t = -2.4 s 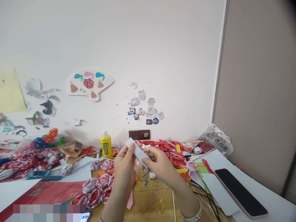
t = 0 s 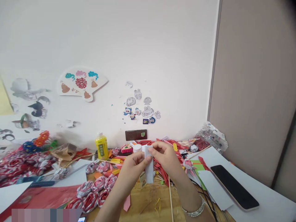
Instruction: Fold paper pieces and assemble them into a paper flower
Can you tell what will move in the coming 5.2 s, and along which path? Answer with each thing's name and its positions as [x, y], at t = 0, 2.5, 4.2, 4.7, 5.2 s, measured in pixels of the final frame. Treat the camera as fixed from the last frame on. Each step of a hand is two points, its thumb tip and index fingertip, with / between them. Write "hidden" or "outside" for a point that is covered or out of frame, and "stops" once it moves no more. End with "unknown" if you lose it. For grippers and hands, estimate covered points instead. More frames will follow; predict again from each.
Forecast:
folded white paper strip: [148, 164] [155, 214] [155, 214] [154, 212] [154, 215]
large white paper sheet: [243, 184] [250, 196] [241, 188] stops
left hand: [152, 157]/[148, 164] [148, 221]/[153, 213] [149, 218]/[154, 211] [151, 217]/[153, 210] unknown
right hand: [149, 148]/[149, 152] [249, 176]/[254, 178] unknown

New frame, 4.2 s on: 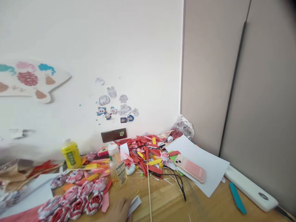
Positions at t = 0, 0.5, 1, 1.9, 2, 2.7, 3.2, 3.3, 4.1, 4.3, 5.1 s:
folded white paper strip: [135, 205] [133, 204] [132, 206] [130, 211] [130, 211] [128, 218] outside [130, 216] [132, 212] [133, 208] [136, 200]

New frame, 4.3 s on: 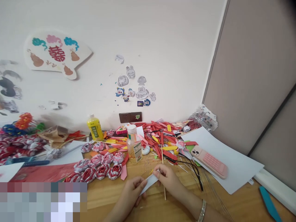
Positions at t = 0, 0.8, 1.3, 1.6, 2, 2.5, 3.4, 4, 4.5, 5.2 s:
folded white paper strip: [149, 183] [151, 177] [149, 195] [151, 183] [153, 178] [151, 181] [152, 181] [147, 184] [151, 189] [148, 191]
left hand: [149, 179]/[147, 189] [148, 178]/[147, 189] [151, 185]/[147, 198] [149, 180]/[145, 194] [148, 176]/[146, 189] [148, 178]/[147, 190] [151, 181]/[148, 192] [145, 172]/[140, 184] [150, 177]/[146, 188] [149, 180]/[146, 191]
right hand: [154, 171]/[154, 175] [157, 168]/[157, 170] [150, 184]/[149, 185] [157, 174]/[155, 179] [160, 167]/[156, 172] [156, 167]/[158, 176] [158, 164]/[161, 178] [149, 187]/[154, 196] [147, 184]/[146, 195] [145, 187]/[147, 200]

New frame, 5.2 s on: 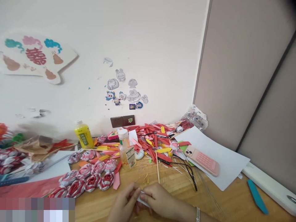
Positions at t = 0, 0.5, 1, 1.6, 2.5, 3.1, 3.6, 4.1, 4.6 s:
folded white paper strip: [142, 199] [146, 203] [142, 190] [143, 185] [142, 189] [142, 188] [141, 184] [143, 197] [144, 202]
left hand: [142, 187]/[141, 199] [142, 187]/[139, 198] [138, 183]/[135, 193] [136, 179]/[137, 191] [137, 182]/[141, 195] [134, 180]/[141, 197] [132, 178]/[138, 192] [142, 196]/[145, 185] [146, 189]/[147, 194]
right hand: [139, 195]/[141, 209] [141, 193]/[144, 206] [145, 188]/[150, 198] [148, 176]/[150, 186] [149, 179]/[155, 191] [150, 176]/[157, 189] [151, 173]/[155, 186] [151, 182]/[157, 187] [143, 182]/[146, 188]

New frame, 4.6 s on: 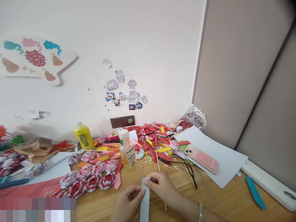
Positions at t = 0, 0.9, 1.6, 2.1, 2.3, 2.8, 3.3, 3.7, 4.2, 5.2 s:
folded white paper strip: [145, 200] [147, 207] [147, 210] [146, 209] [147, 205] [148, 194] [149, 185] [147, 183] [141, 172] [136, 197]
left hand: [146, 188]/[147, 193] [145, 187]/[144, 190] [145, 186]/[142, 197] [147, 189]/[145, 195] [148, 190]/[145, 198] [148, 192]/[146, 200] [150, 192]/[146, 206] [147, 190]/[145, 201] [145, 185]/[143, 193] [128, 179]/[129, 191]
right hand: [144, 181]/[146, 187] [144, 188]/[149, 194] [143, 189]/[149, 194] [145, 185]/[150, 191] [146, 184]/[150, 189] [149, 175]/[153, 182] [152, 168]/[156, 176] [145, 181]/[149, 190] [142, 192]/[148, 202] [148, 213]/[151, 218]

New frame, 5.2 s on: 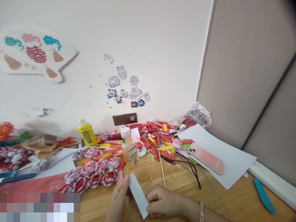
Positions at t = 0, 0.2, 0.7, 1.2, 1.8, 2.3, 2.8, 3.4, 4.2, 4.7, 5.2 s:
folded white paper strip: [138, 195] [139, 194] [140, 191] [143, 204] [144, 202] [144, 204] [143, 206] [143, 202] [146, 177] [146, 187] [151, 196]
left hand: [130, 177]/[131, 188] [131, 175]/[131, 191] [135, 177]/[140, 181] [149, 186]/[147, 200] [146, 186]/[144, 196] [148, 188]/[146, 200] [148, 188]/[146, 198] [146, 188]/[142, 202] [141, 177]/[138, 184] [142, 179]/[140, 191] [146, 184]/[145, 195]
right hand: [151, 212]/[153, 216] [150, 210]/[153, 214] [150, 204]/[156, 206] [147, 186]/[151, 192] [148, 188]/[151, 194] [147, 190]/[150, 197] [148, 187]/[151, 194] [151, 181]/[153, 190] [159, 168]/[160, 175] [146, 187]/[150, 197] [146, 184]/[143, 199]

